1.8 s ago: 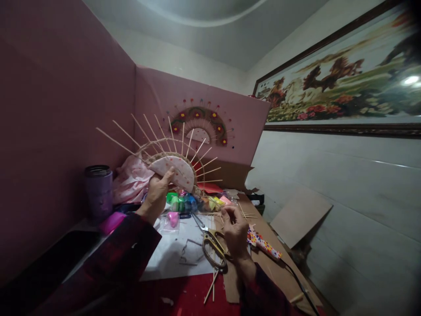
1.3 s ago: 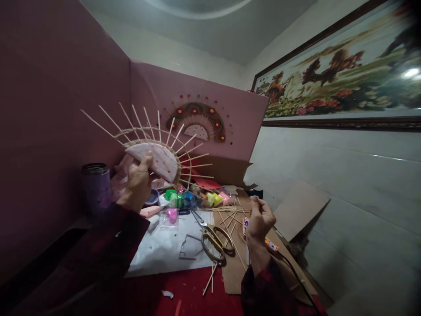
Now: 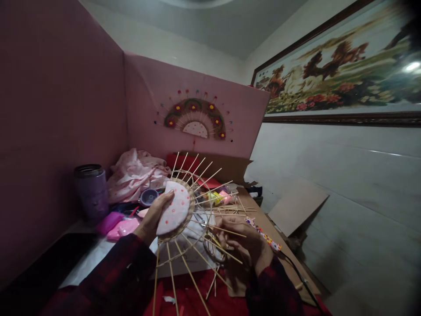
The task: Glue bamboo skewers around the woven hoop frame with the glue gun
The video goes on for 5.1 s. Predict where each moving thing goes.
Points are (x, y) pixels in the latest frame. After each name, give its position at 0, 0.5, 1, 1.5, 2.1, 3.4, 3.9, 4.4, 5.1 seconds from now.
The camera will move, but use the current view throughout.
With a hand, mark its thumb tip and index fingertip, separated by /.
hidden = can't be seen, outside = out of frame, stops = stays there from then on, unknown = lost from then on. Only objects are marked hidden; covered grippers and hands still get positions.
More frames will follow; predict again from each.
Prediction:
polka-dot fan frame with bamboo skewers: (176, 208) (170, 205) (165, 205) (173, 216) (173, 227) (179, 236) (181, 238) (178, 236) (183, 241)
left hand: (175, 194)/(179, 193) (166, 192)/(172, 190) (164, 192)/(169, 192) (177, 199)/(181, 200) (182, 210)/(187, 206) (187, 217)/(192, 213) (189, 220)/(193, 217) (186, 215)/(191, 212) (192, 221)/(193, 220)
right hand: (224, 221)/(216, 233) (217, 229)/(204, 226) (250, 217)/(247, 224) (266, 197)/(260, 202) (239, 208)/(232, 218) (244, 199)/(244, 204) (256, 195)/(252, 205) unknown

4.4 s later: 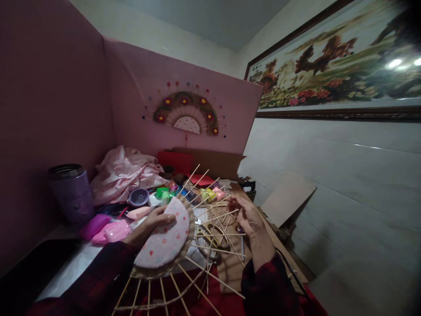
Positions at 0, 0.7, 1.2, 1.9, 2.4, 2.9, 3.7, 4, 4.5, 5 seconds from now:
polka-dot fan frame with bamboo skewers: (169, 238) (174, 243) (174, 244) (172, 241) (177, 254) (181, 257) stops
left hand: (177, 216)/(182, 212) (183, 222)/(185, 220) (183, 224)/(185, 224) (181, 220)/(183, 218) (186, 234)/(187, 234) (189, 239)/(195, 234) stops

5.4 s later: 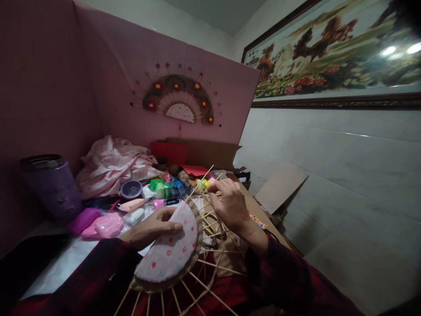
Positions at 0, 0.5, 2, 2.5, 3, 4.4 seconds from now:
polka-dot fan frame with bamboo skewers: (176, 248) (172, 242) (169, 236) (174, 246) stops
colorful patterned glue gun: (254, 219) (254, 219) (265, 191) (235, 191) (226, 191) (226, 191)
left hand: (183, 228)/(191, 222) (182, 223)/(183, 222) (178, 216)/(180, 215) (183, 226)/(186, 223) stops
right hand: (212, 194)/(209, 195) (245, 190)/(241, 192) (265, 194)/(259, 196) (229, 197)/(229, 205) (221, 198)/(225, 210) (220, 198)/(224, 209)

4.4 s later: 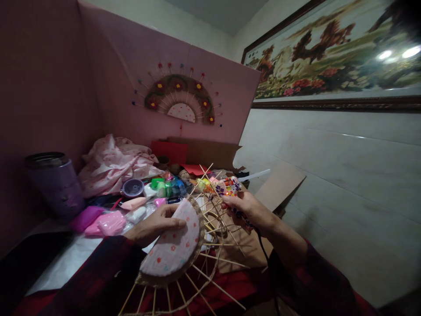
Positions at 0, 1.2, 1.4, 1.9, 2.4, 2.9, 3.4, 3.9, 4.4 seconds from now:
polka-dot fan frame with bamboo skewers: (177, 242) (167, 232) (162, 233) (163, 233) (164, 231) (174, 240) (176, 245) stops
colorful patterned glue gun: (229, 189) (251, 191) (248, 194) (250, 197) (237, 212) (245, 219) stops
left hand: (187, 224)/(191, 222) (174, 213)/(181, 207) (168, 211)/(179, 204) (170, 212)/(178, 205) (170, 211)/(177, 207) (183, 222)/(185, 219) (186, 227)/(191, 222) stops
right hand: (223, 196)/(227, 207) (249, 195)/(249, 200) (247, 201)/(248, 199) (252, 201)/(254, 196) (241, 217)/(238, 207) (233, 192)/(228, 193) (214, 192)/(210, 192) (209, 192)/(211, 195) (211, 192)/(212, 195)

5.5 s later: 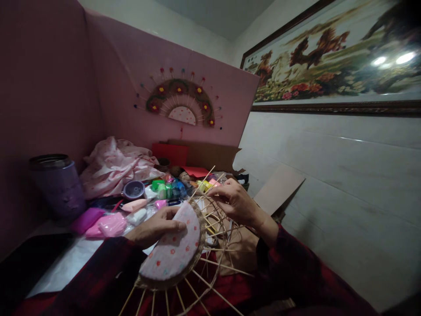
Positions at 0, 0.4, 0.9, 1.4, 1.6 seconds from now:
right hand: (215, 198)/(207, 199) (215, 199)/(207, 201) (220, 195)/(214, 192) (234, 180)/(233, 181) (228, 186)/(232, 188)

